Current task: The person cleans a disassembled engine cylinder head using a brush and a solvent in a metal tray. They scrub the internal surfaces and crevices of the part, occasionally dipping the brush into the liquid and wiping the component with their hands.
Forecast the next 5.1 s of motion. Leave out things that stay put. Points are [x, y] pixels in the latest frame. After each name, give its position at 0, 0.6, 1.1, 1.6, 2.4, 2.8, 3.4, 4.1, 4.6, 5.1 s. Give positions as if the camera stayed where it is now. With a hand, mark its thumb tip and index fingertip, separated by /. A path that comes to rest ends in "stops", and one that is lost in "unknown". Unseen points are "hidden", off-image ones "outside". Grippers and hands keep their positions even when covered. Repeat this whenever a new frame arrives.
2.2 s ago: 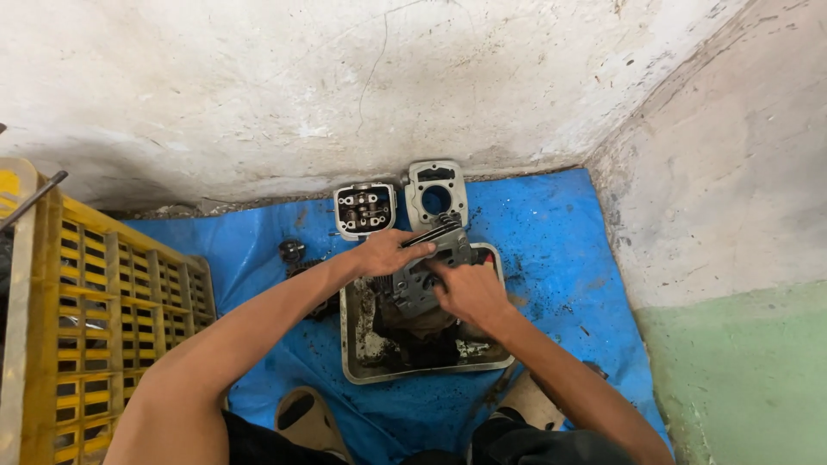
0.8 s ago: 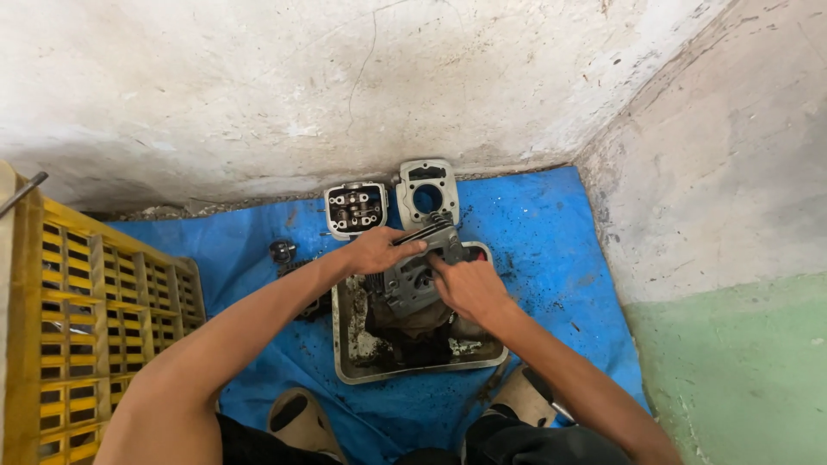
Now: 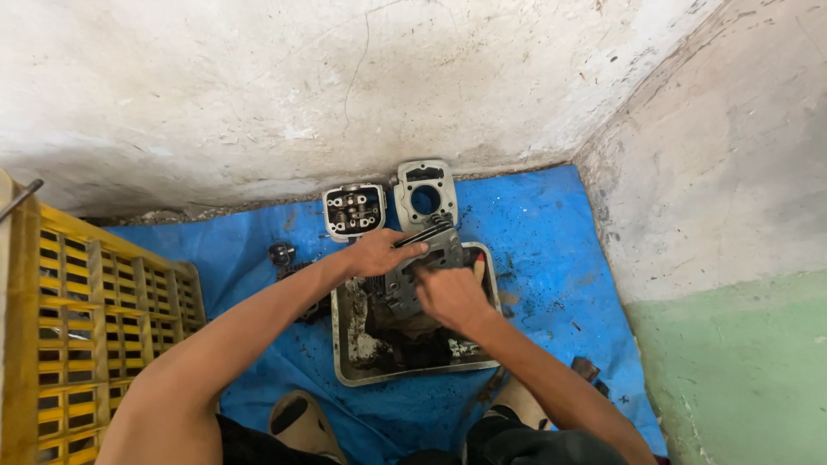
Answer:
left hand: [425, 248]/[421, 236] [422, 252]/[417, 239] [423, 261]/[418, 244] [429, 261]/[425, 246] [431, 262]/[424, 248] [431, 262]/[427, 251] [433, 261]/[427, 250] stops
right hand: [424, 282]/[424, 271] [425, 284]/[425, 275] [436, 278]/[428, 256] [432, 282]/[435, 275] [444, 283]/[446, 266] [447, 278]/[440, 261] [460, 288]/[448, 256] [459, 280]/[451, 268] [456, 282]/[456, 265] [445, 292]/[440, 271]

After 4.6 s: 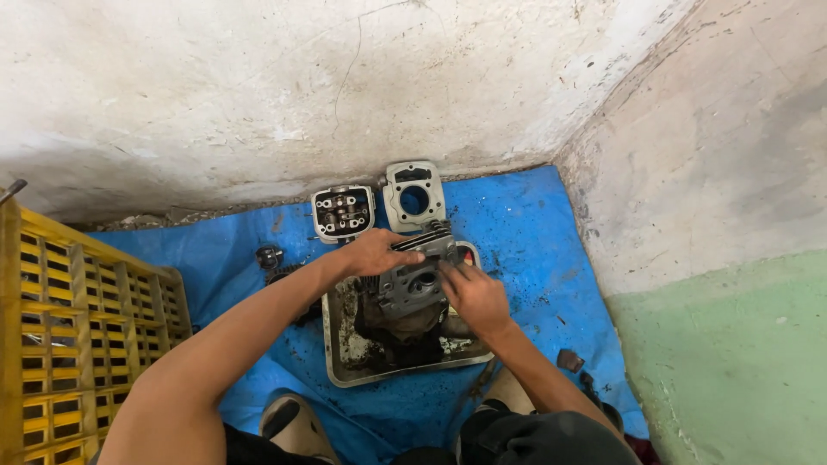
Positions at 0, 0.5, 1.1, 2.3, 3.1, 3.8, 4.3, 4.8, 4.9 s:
right hand: [445, 278]/[444, 261] [433, 289]/[429, 269] [428, 290]/[426, 271] [451, 288]/[443, 263] [443, 286]/[440, 269] [439, 288]/[436, 269] [435, 287]/[434, 276] [432, 289]/[432, 280] [421, 293]/[417, 280]

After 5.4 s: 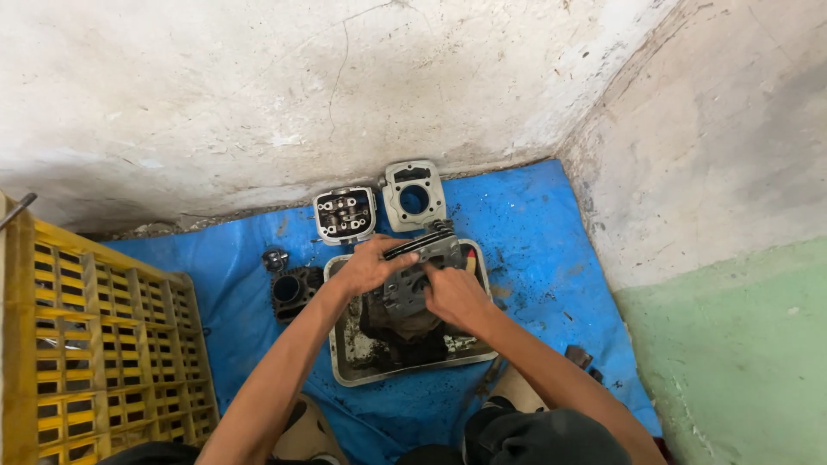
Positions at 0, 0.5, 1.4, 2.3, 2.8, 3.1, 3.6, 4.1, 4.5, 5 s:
small dark abrasive pad: hidden hidden hidden hidden hidden [433, 296] [431, 259] hidden hidden hidden
right hand: [426, 284]/[430, 272] [435, 286]/[436, 270] [439, 290]/[437, 262] [434, 289]/[434, 262] [430, 287]/[425, 253] [430, 304]/[423, 297] [425, 269]/[422, 250] [421, 286]/[424, 274] [422, 291]/[412, 262] [421, 292]/[416, 264]

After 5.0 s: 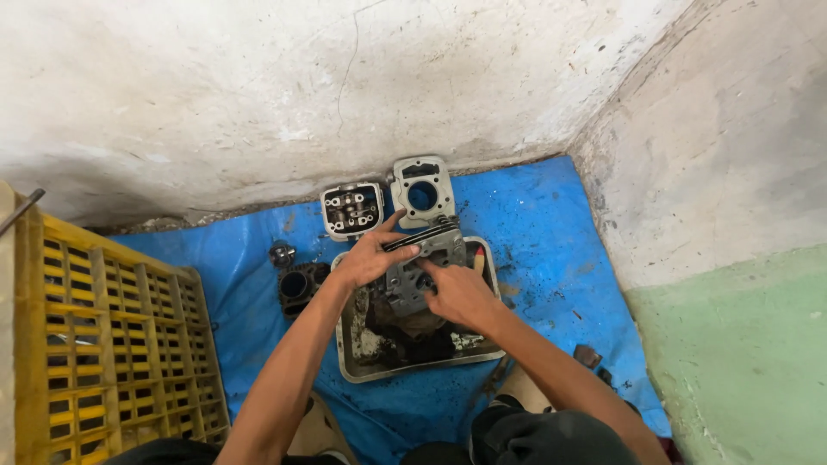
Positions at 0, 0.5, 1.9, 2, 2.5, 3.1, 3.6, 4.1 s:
small dark abrasive pad: hidden [438, 279] [479, 288] [484, 285] [459, 255] [455, 253] hidden hidden
right hand: [429, 292]/[424, 263] [437, 291]/[430, 279] [472, 294]/[476, 287] [470, 282]/[478, 276] [458, 271]/[449, 255] [449, 264]/[448, 253] [448, 274]/[456, 268] [452, 282]/[453, 264]

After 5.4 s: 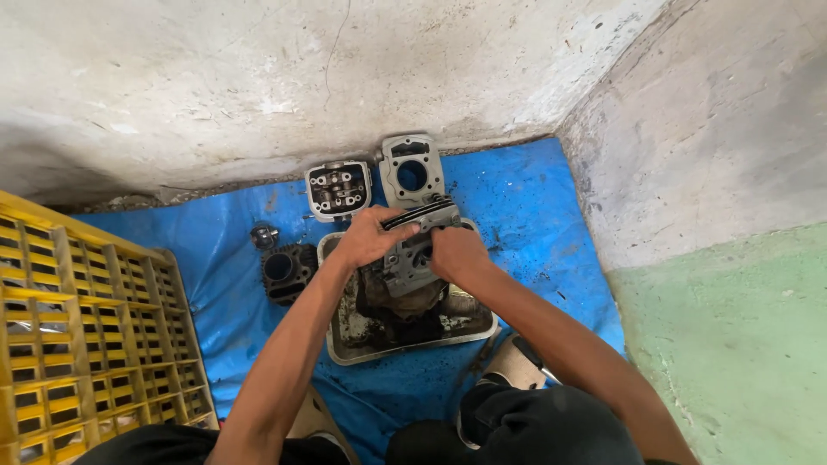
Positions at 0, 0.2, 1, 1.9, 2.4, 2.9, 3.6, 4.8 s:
right hand: [443, 253]/[442, 240] [436, 254]/[439, 239] [435, 249]/[432, 225] [443, 259]/[445, 248] [444, 256]/[445, 248] [447, 265]/[444, 241] [447, 254]/[445, 242] [455, 254]/[442, 234]

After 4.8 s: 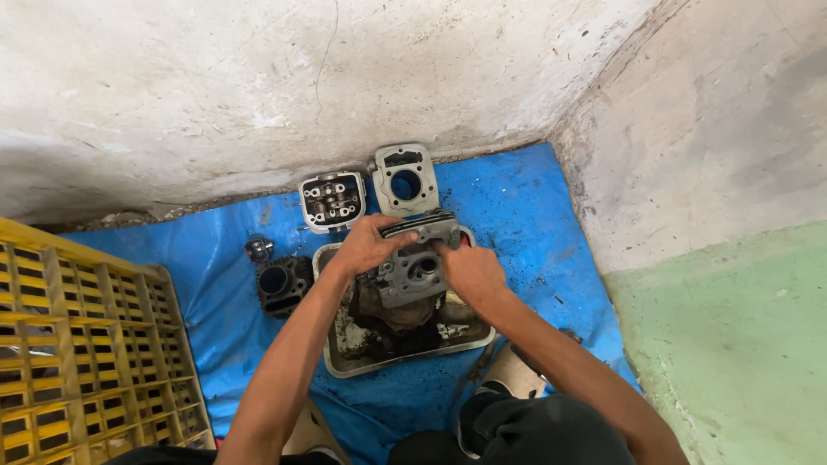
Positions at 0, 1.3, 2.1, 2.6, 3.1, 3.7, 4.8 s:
small dark abrasive pad: [448, 242] [457, 250] [447, 246] [457, 256] hidden hidden hidden
right hand: [448, 264]/[434, 244] [460, 265]/[449, 249] [454, 265]/[442, 244] [467, 268]/[458, 253] [463, 263]/[452, 246] [454, 261]/[452, 252] [460, 258]/[453, 244]

